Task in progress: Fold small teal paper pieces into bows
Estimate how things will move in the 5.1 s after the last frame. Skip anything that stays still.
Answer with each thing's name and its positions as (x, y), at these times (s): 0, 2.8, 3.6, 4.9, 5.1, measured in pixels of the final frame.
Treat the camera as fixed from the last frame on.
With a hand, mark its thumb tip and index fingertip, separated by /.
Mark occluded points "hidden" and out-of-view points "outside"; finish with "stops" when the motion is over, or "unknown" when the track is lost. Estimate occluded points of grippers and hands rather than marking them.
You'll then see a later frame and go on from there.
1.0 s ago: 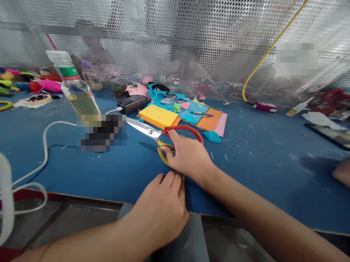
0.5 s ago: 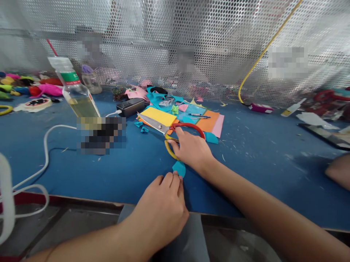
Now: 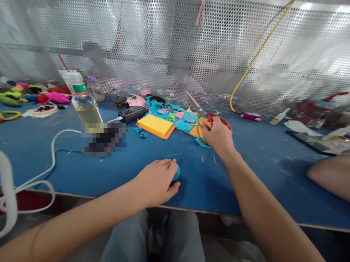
scissors with red and yellow handles: (206, 116) (204, 133) stops
small teal paper piece: (177, 172) hidden (165, 147) (162, 150) (162, 150)
left hand: (178, 181)/(178, 166) (166, 131)/(167, 132) (165, 149)/(166, 151) (162, 145)/(163, 147) (162, 146)/(163, 147)
right hand: (202, 123)/(208, 122) (177, 147)/(169, 141) (168, 150)/(167, 152) (167, 146)/(165, 147) (168, 146)/(164, 147)

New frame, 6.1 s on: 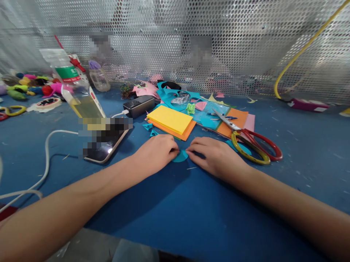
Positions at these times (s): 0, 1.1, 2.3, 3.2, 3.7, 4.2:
left hand: (178, 151)/(178, 156) (134, 133)/(119, 137) (92, 147)/(74, 161) (95, 153)/(83, 159) (158, 168)/(146, 167) (175, 156)/(171, 160)
right hand: (189, 153)/(188, 154) (190, 154)/(180, 150) (189, 155)/(179, 151) stops

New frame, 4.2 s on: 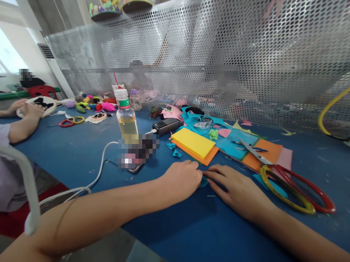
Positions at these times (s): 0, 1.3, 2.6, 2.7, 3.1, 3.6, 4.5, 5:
small teal paper piece: (203, 180) (203, 181) (222, 176) (225, 173) (231, 173) (231, 172) (234, 170) (234, 175)
left hand: (200, 177)/(195, 180) (199, 178)/(194, 180) (222, 174)/(223, 175) (224, 175)/(226, 176) (231, 177)/(234, 178) (232, 181)/(238, 186) (234, 178)/(238, 172) (234, 179)/(240, 177)
right hand: (211, 179)/(202, 174) (211, 180)/(204, 176) (228, 175)/(225, 173) (230, 175)/(227, 173) (237, 181)/(238, 179) (239, 184)/(239, 184) (242, 176)/(244, 179) (243, 180)/(243, 182)

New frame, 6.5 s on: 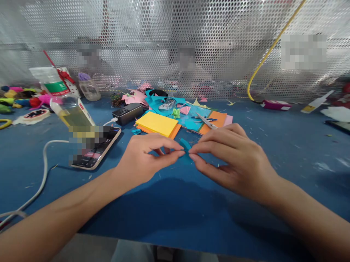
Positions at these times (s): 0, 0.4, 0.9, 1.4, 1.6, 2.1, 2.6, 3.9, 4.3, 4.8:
small teal paper piece: (185, 151) (184, 153) (184, 154) (184, 155) (182, 155) (181, 155) (182, 156) (182, 161) (181, 160) (179, 160)
left hand: (181, 153)/(183, 152) (182, 157)/(181, 154) (178, 143)/(181, 138) (179, 148)/(180, 144) (178, 148)/(178, 144) (179, 146)/(179, 147) (181, 152)/(181, 154) (183, 153)/(178, 156) (181, 153)/(180, 156) (178, 152)/(178, 151)
right hand: (193, 155)/(193, 156) (191, 152)/(193, 158) (189, 143)/(191, 148) (186, 143)/(188, 148) (186, 144)/(188, 150) (185, 148)/(187, 153) (185, 149)/(187, 153) (184, 150)/(187, 156) (186, 150)/(185, 152) (185, 153)/(186, 156)

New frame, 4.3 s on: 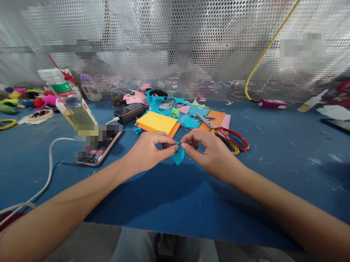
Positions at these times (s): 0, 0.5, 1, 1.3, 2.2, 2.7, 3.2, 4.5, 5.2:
small teal paper piece: (179, 154) (177, 154) (176, 154) (175, 157) (172, 172) (173, 173) (173, 173) (173, 172) (177, 151)
left hand: (179, 148)/(178, 151) (176, 147)/(176, 147) (178, 149)/(176, 151) (177, 156)/(173, 156) (175, 164)/(173, 168) (171, 170)/(170, 172) (172, 168)/(170, 173) (173, 169)/(169, 173) (174, 148)/(173, 151)
right hand: (184, 145)/(183, 147) (183, 148)/(184, 151) (182, 148)/(182, 150) (180, 154)/(179, 157) (177, 160)/(173, 157) (178, 166)/(173, 166) (180, 166)/(176, 168) (182, 165)/(179, 167) (185, 147)/(184, 147)

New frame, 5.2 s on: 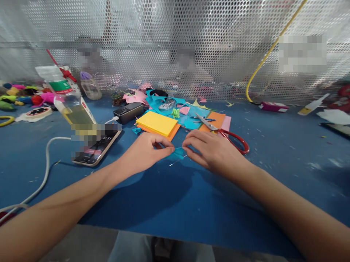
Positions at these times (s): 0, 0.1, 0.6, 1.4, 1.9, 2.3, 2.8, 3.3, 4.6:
small teal paper piece: (178, 154) (179, 152) (179, 150) (181, 147) (181, 147) (181, 147) (180, 148) (184, 151) (181, 149)
left hand: (174, 150)/(174, 153) (173, 150)/(174, 152) (177, 151)/(176, 152) (175, 148)/(175, 153) (175, 147)/(175, 152) (175, 147)/(176, 153) (175, 150)/(177, 149) (181, 153)/(185, 150) (181, 154)/(177, 153)
right hand: (185, 149)/(185, 149) (186, 148)/(185, 147) (182, 151)/(180, 150) (185, 151)/(183, 150) (185, 150)/(184, 148) (186, 149)/(184, 150) (186, 149)/(186, 150) (185, 151)/(184, 153) (185, 153)/(185, 157)

